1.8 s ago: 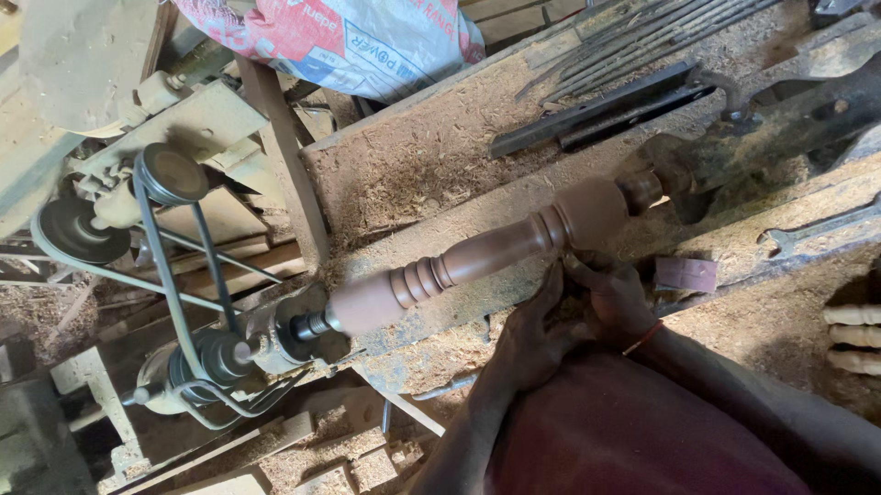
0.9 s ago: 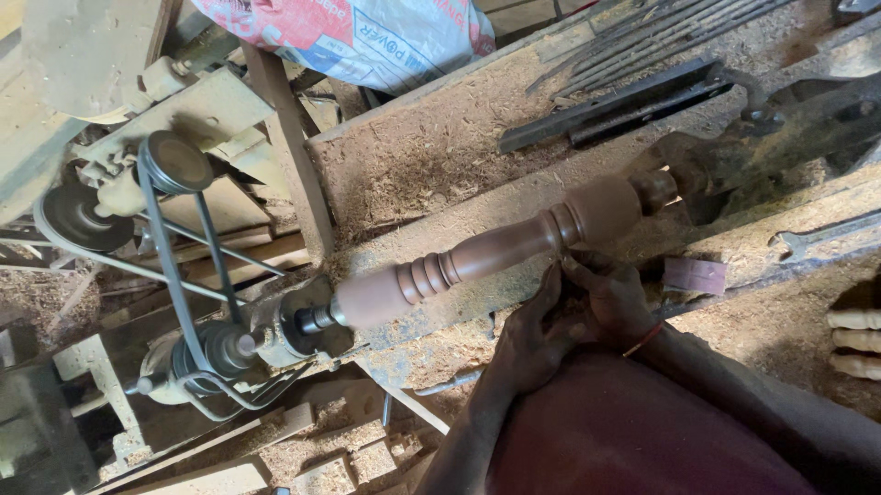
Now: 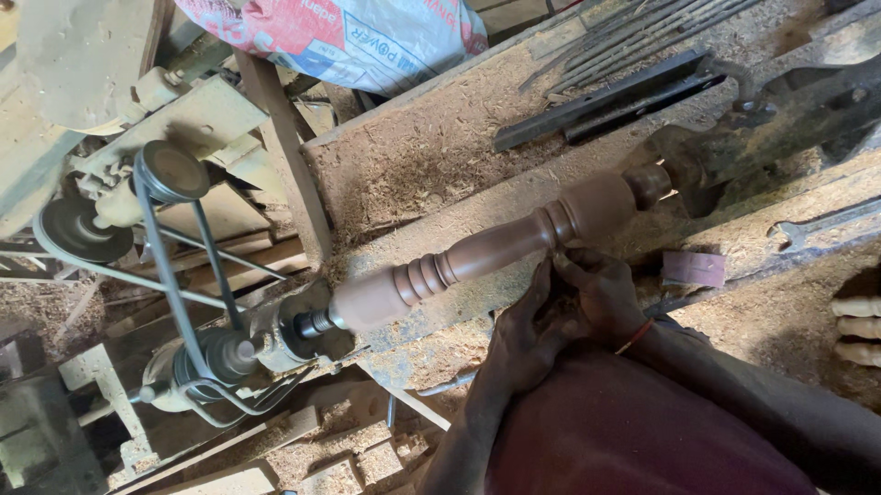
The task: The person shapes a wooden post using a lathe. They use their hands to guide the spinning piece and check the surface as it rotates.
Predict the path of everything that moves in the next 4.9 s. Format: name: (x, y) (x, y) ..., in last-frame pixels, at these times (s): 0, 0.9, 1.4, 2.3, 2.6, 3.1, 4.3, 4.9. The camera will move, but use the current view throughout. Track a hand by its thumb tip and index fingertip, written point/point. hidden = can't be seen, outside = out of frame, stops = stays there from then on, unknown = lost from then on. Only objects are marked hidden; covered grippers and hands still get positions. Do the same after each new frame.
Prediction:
small folded polishing wad: (553, 252) (549, 252) (543, 259) (538, 260) (539, 259) (537, 264) (504, 282) (485, 286)
left hand: (574, 326)/(544, 254) (560, 322)/(539, 253) (546, 316)/(533, 260) (551, 329)/(532, 267) (560, 328)/(533, 266) (555, 327)/(530, 271) (526, 335)/(492, 287) (513, 340)/(476, 293)
right hand: (564, 256)/(554, 257) (559, 256)/(546, 257) (550, 265)/(537, 271) (546, 264)/(537, 265) (549, 263)/(540, 263) (545, 268)/(536, 264) (512, 284)/(505, 288) (497, 288)/(491, 288)

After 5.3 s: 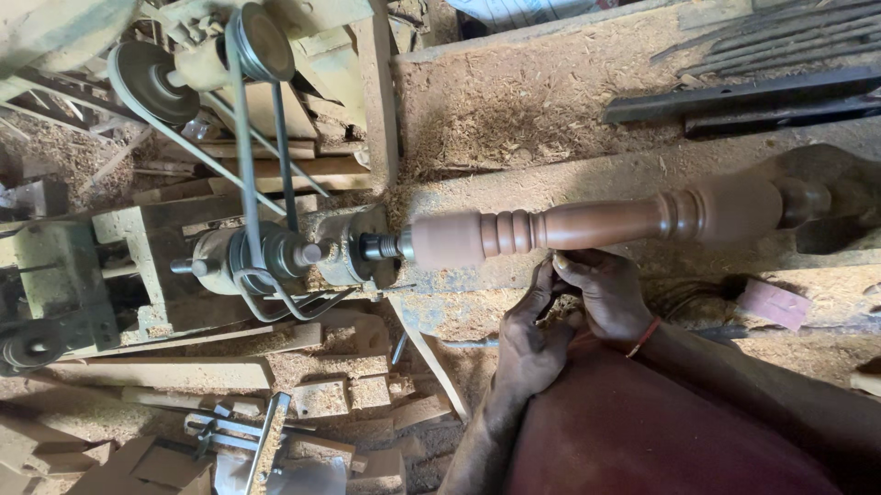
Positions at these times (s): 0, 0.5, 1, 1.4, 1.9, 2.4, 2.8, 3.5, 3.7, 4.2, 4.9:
small folded polishing wad: (553, 254) (550, 253) (544, 255) (537, 259) (542, 261) (545, 259) (543, 254) (548, 257) (547, 257) (541, 267) (538, 264)
left hand: (574, 316)/(547, 263) (574, 318)/(549, 261) (571, 315)/(543, 267) (563, 329)/(528, 273) (572, 334)/(534, 276) (577, 337)/(542, 275) (572, 332)/(540, 270) (571, 335)/(532, 265) (571, 336)/(536, 269) (571, 347)/(530, 278) (576, 341)/(531, 276)
right hand: (560, 260)/(553, 259) (558, 257)/(553, 254) (558, 259)/(553, 254) (551, 267)/(539, 256) (552, 272)/(541, 261) (551, 264)/(549, 257) (548, 261)/(547, 257) (546, 264)/(541, 261) (549, 264)/(549, 255) (551, 273)/(541, 272) (541, 274)/(535, 267)

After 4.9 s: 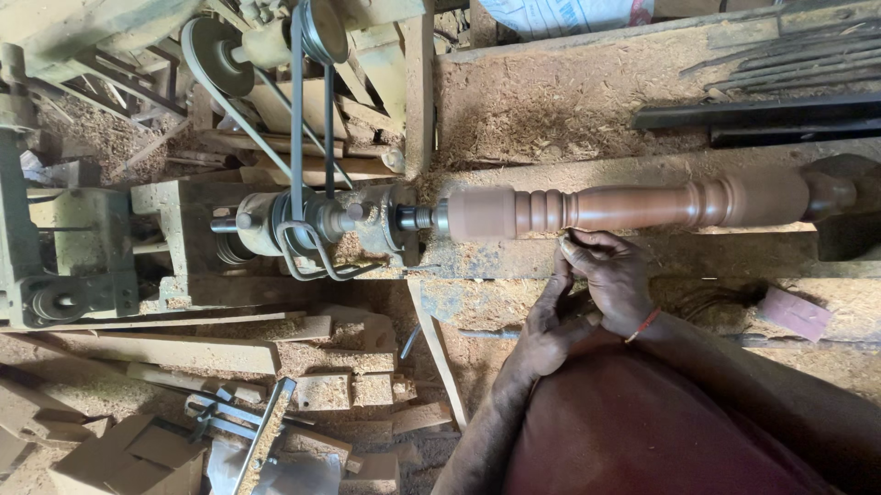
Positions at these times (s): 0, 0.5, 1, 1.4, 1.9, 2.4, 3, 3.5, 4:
left hand: (598, 317)/(559, 249) (595, 314)/(570, 251) (584, 308)/(559, 254) (588, 314)/(555, 247) (581, 309)/(554, 250) (580, 307)/(545, 243) (590, 308)/(562, 245) stops
right hand: (569, 247)/(563, 241) (568, 241)/(563, 239) (566, 248)/(563, 242) (565, 241)/(561, 244) (555, 242)/(550, 239) (553, 241)/(550, 241) (565, 243)/(559, 238) (562, 242)/(557, 243) (580, 263)/(563, 252)

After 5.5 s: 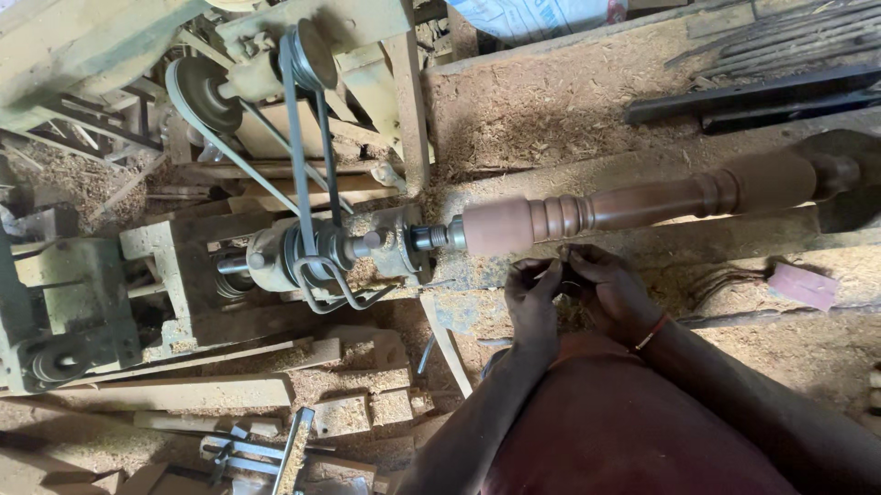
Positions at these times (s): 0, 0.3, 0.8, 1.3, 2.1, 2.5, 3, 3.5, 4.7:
small folded polishing wad: (564, 256) (565, 245) (563, 243) (560, 240) (551, 243) (551, 242) (557, 243) (566, 243) (545, 245)
left hand: (554, 265)/(547, 261) (560, 258)/(570, 247) (564, 259)/(572, 247) (555, 254)/(562, 241) (550, 259)/(557, 247) (551, 261)/(562, 252) (562, 261)/(569, 255) (571, 260)/(581, 259) (544, 259)/(551, 247)
right hand: (577, 254)/(564, 253) (576, 248)/(563, 248) (574, 246)/(561, 242) (569, 241)/(557, 240) (563, 242)/(552, 242) (563, 244)/(548, 243) (571, 242)/(556, 239) (575, 244)/(557, 247) (556, 242)/(548, 238)

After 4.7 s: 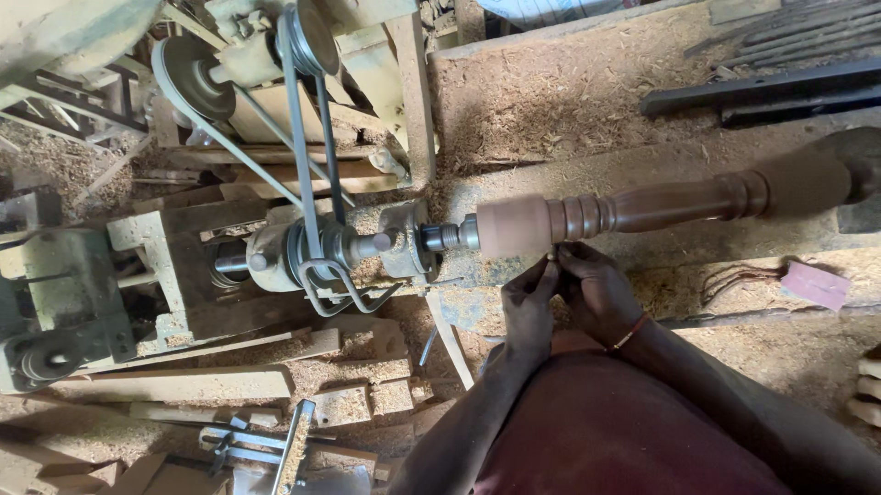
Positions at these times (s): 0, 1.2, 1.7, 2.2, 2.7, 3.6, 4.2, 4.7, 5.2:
small folded polishing wad: (553, 253) (583, 267) hidden hidden hidden hidden hidden hidden hidden
bundle of dried fibre strips: (742, 274) (742, 274) (742, 274) (742, 274) (768, 279) (769, 288) (740, 308) (645, 335) (634, 281)
left hand: (552, 268)/(559, 254) (580, 278)/(590, 280) (614, 338)/(613, 329) (678, 326)/(672, 318) (683, 347)/(680, 326) (672, 326)/(662, 317) (751, 349)/(705, 292) (617, 307)/(657, 319) (626, 248)/(667, 278)
right hand: (565, 250)/(556, 246) (599, 265)/(584, 265) (727, 323)/(721, 320) (750, 304)/(745, 294) (778, 294)/(759, 273) (775, 286)/(768, 268) (777, 308)/(768, 288) (688, 364)/(676, 341) (660, 332)/(652, 338)

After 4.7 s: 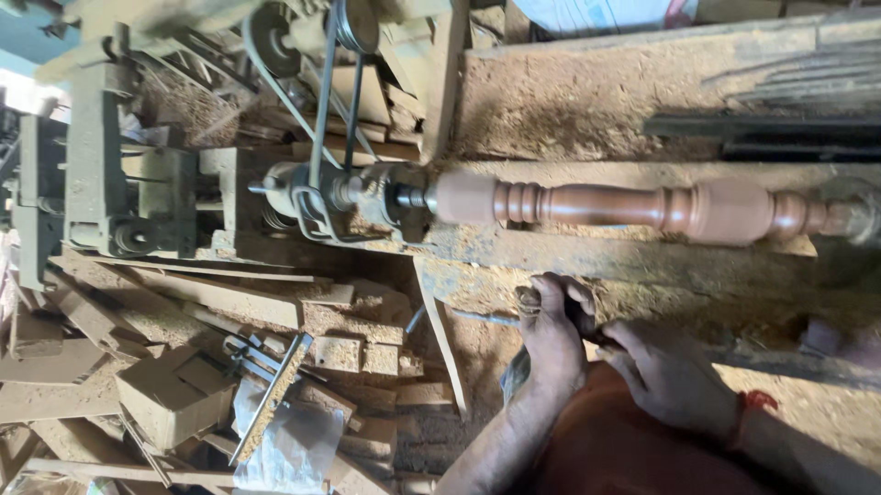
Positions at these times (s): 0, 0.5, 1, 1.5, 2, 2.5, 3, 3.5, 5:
bundle of dried fibre strips: (567, 313) (553, 254) (723, 224) (828, 207) (841, 200) (844, 199) (832, 203) (828, 198) (817, 194)
left hand: (540, 277)/(576, 297) (535, 213)/(571, 249) (773, 183)/(762, 197) (858, 164)/(845, 157) (838, 173)/(824, 171) (822, 178)/(798, 184) (821, 179)/(798, 185) (820, 175)/(797, 174) (809, 178)/(782, 180)
right hand: (611, 356)/(608, 335) (580, 312)/(575, 318) (698, 287)/(686, 274) (816, 239)/(825, 208) (811, 232)/(827, 199) (813, 242)/(845, 187) (816, 246)/(830, 197) (829, 245)/(829, 201) (809, 254)/(824, 186)

